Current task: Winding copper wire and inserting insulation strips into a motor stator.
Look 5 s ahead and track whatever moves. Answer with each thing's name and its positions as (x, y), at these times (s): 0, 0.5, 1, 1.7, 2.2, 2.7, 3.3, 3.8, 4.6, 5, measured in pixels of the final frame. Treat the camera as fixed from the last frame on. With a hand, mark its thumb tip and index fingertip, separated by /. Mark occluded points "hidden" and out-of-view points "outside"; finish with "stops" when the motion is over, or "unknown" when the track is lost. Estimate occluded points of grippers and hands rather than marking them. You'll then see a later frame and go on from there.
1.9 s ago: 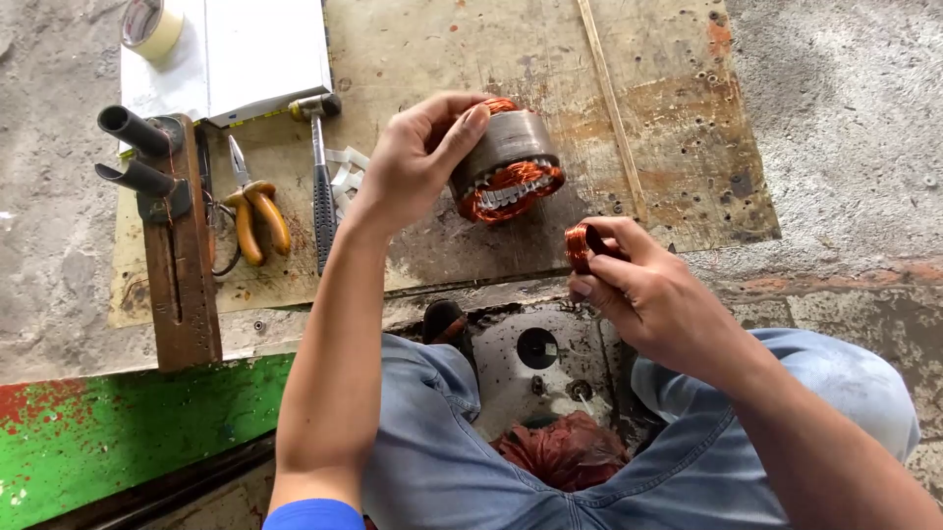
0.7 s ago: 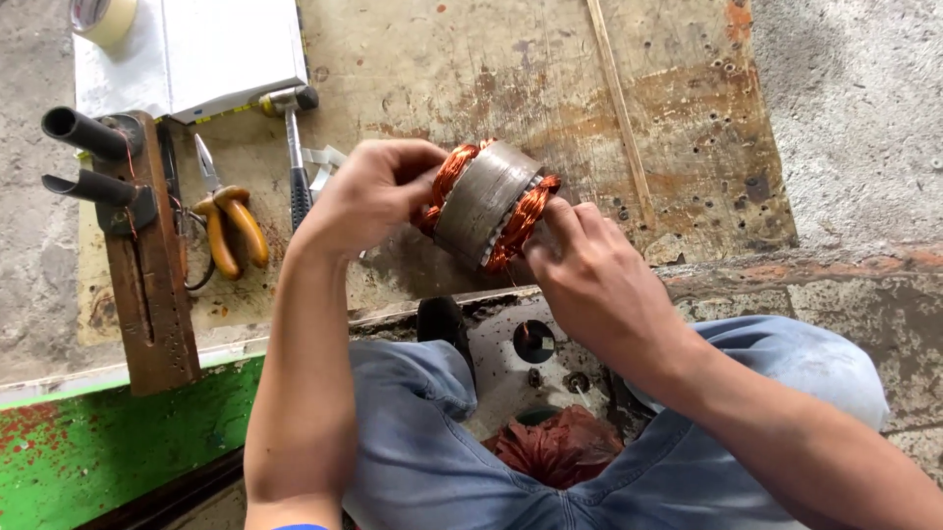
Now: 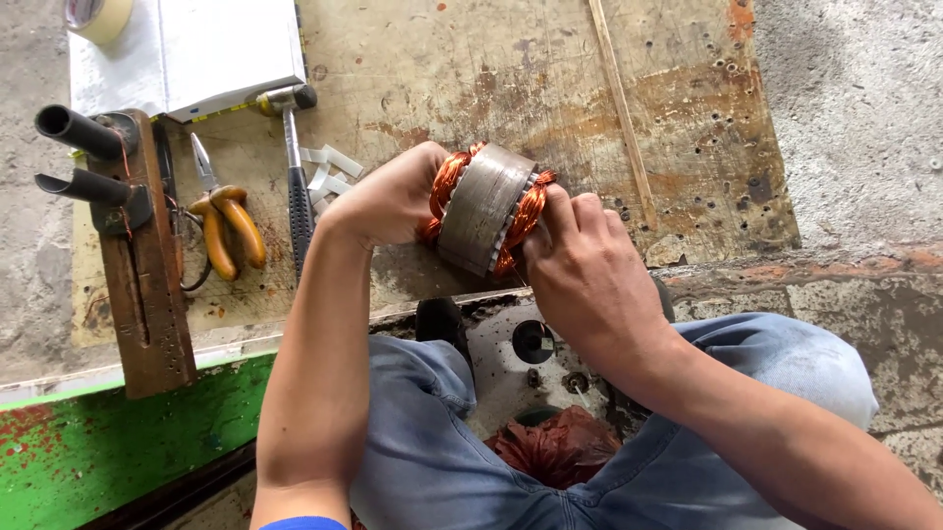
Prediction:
left hand: (480, 228)/(487, 223) (458, 220)/(473, 221) (457, 202)/(482, 181) (470, 197)/(442, 217) (474, 200)/(465, 201) (475, 196)/(455, 210) (476, 196)/(457, 211) (478, 189)/(449, 215) (462, 203)/(445, 215) (462, 202)/(447, 213)
right hand: (546, 244)/(548, 244) (550, 253)/(544, 227) (534, 247)/(534, 225) (537, 253)/(537, 222) (535, 246)/(539, 217) (539, 236)/(543, 233) (528, 233)/(543, 229) (537, 235)/(546, 237) (535, 240)/(542, 238) (533, 240)/(540, 245)

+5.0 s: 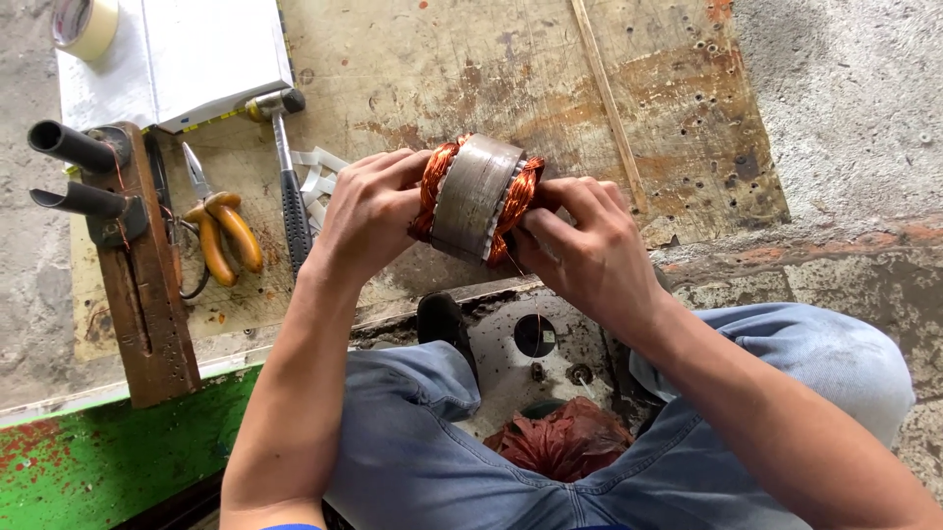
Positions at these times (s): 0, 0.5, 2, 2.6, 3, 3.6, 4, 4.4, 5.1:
left hand: (449, 195)/(435, 206) (443, 195)/(430, 204) (436, 200)/(436, 208) (353, 241)/(350, 202) (327, 204)/(319, 188) (522, 250)/(504, 240) (544, 266)/(523, 236) (525, 276)/(510, 255) (542, 257)/(526, 231)
right hand: (522, 229)/(529, 233) (524, 230)/(531, 229) (527, 237)/(519, 227) (579, 206)/(574, 180) (604, 181)/(591, 169) (526, 253)/(530, 216) (546, 233)/(540, 220) (538, 257)/(534, 245) (554, 247)/(554, 226)

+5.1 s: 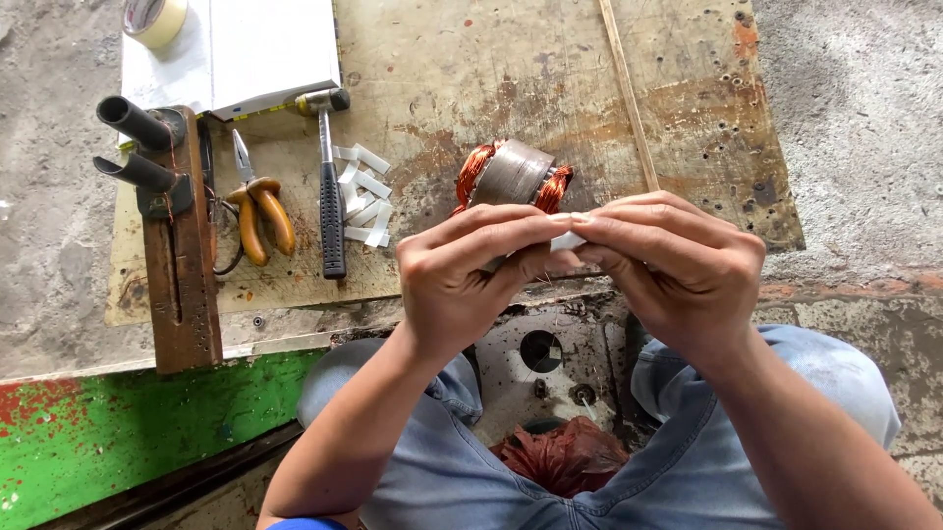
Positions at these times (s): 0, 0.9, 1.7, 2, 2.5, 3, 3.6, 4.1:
steel motor stator with copper windings: (511, 181) (511, 181) (504, 199) stops
white insulation strip: (567, 238) (557, 237) (541, 234) hidden hidden hidden hidden hidden
left hand: (569, 252)/(558, 224) (554, 240)/(548, 231) (486, 272)/(484, 209) (480, 257)/(475, 218) (483, 255)/(466, 230) (485, 250)/(456, 227) (489, 252)/(466, 231) (482, 253)/(466, 233)
right hand: (580, 244)/(583, 224) (560, 243)/(573, 225) (549, 256)/(550, 226) (546, 246)/(549, 218) (549, 241)/(551, 222) (550, 242)/(550, 225) (551, 247)/(551, 238) (561, 235)/(548, 232)

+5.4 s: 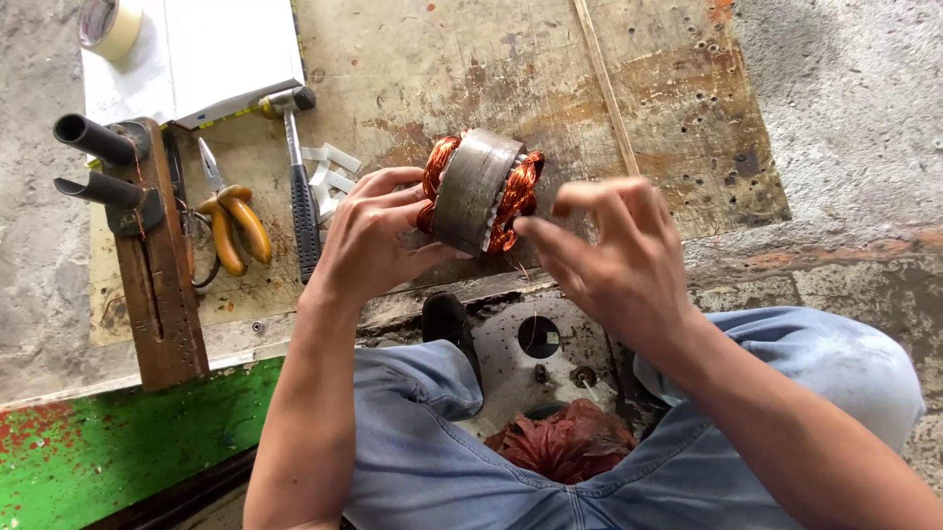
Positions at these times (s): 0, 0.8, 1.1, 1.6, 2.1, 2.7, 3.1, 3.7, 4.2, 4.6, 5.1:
left hand: (464, 249)/(448, 226) (466, 251)/(451, 220) (468, 255)/(451, 221) (466, 250)/(449, 223) (467, 250)/(450, 222) (468, 249)/(454, 219) (469, 250)/(450, 219) (462, 256)/(466, 216) (453, 192)/(459, 161) (457, 193)/(462, 169) (457, 192)/(448, 178)
right hand: (544, 231)/(532, 223) (538, 210)/(547, 213) (538, 209)/(546, 220) (534, 206)/(544, 206) (538, 212)/(538, 221) (539, 207)/(537, 205) (559, 208)/(539, 204) (555, 228)/(537, 198) (529, 215)/(540, 178) (529, 208)/(540, 186) (535, 199)/(552, 200)

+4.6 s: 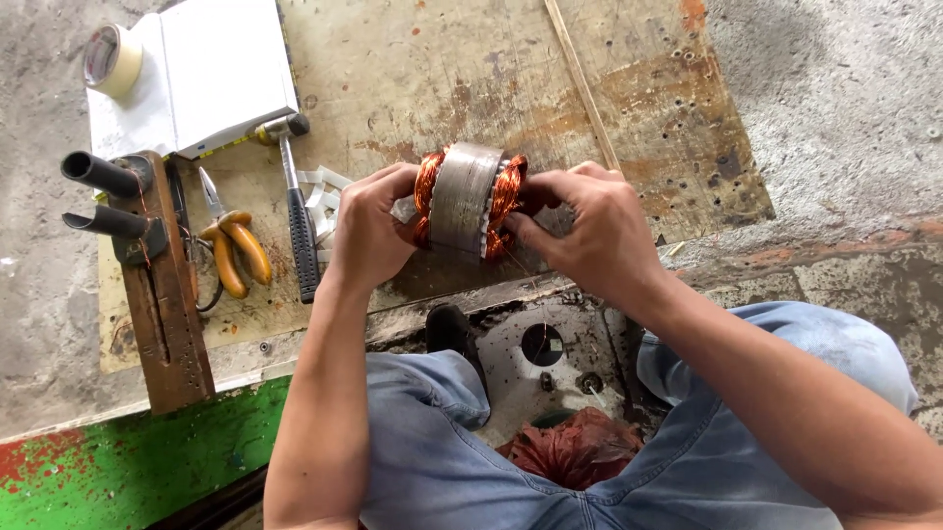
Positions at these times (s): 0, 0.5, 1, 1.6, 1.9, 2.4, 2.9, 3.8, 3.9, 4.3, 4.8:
left hand: (446, 207)/(448, 184) (446, 205)/(436, 193) (437, 206)/(425, 209) (441, 213)/(425, 216) (448, 201)/(433, 214) (441, 207)/(429, 204) (454, 203)/(448, 182) (442, 271)/(403, 157) (466, 274)/(409, 155) (455, 250)/(406, 142) (437, 254)/(424, 151)
right hand: (514, 218)/(525, 196) (520, 209)/(537, 209) (513, 201)/(529, 204) (518, 209)/(533, 208) (519, 201)/(529, 210) (511, 210)/(534, 204) (506, 202)/(513, 172) (562, 169)/(546, 122) (562, 177)/(521, 113) (540, 212)/(497, 141) (540, 198)/(483, 139)

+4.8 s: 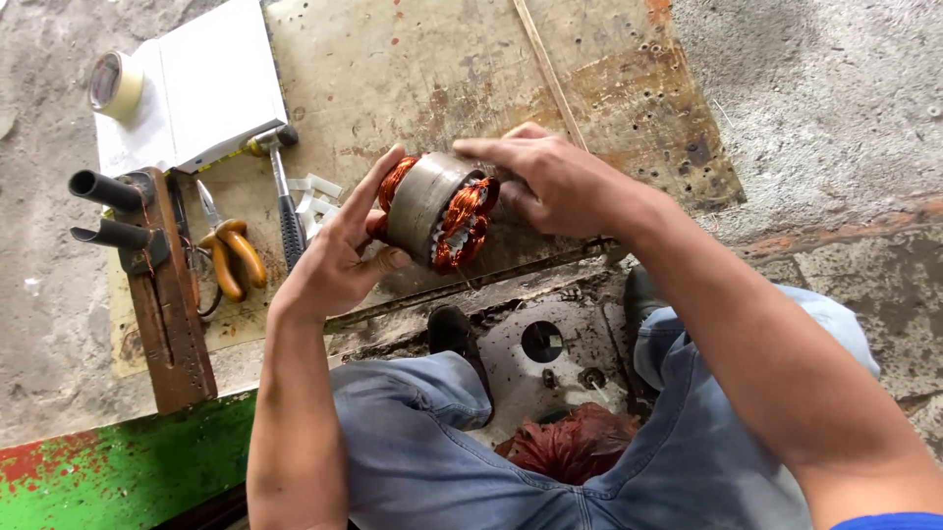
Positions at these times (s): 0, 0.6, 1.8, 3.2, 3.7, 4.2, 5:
long thin wooden stick: (553, 77) (553, 77) (553, 77) (553, 77) (553, 77) (553, 77) (725, 86)
left hand: (413, 251)/(395, 155) (393, 256)/(396, 159) (421, 229)/(417, 138) (434, 211)/(439, 201) (442, 209)/(436, 206) (431, 215)/(445, 181) (431, 222)/(448, 177)
right hand: (514, 196)/(456, 142) (496, 207)/(437, 155) (528, 172)/(515, 134) (488, 233)/(487, 223) (487, 230)/(488, 229) (572, 156)/(602, 102) (699, 140)/(697, 139)

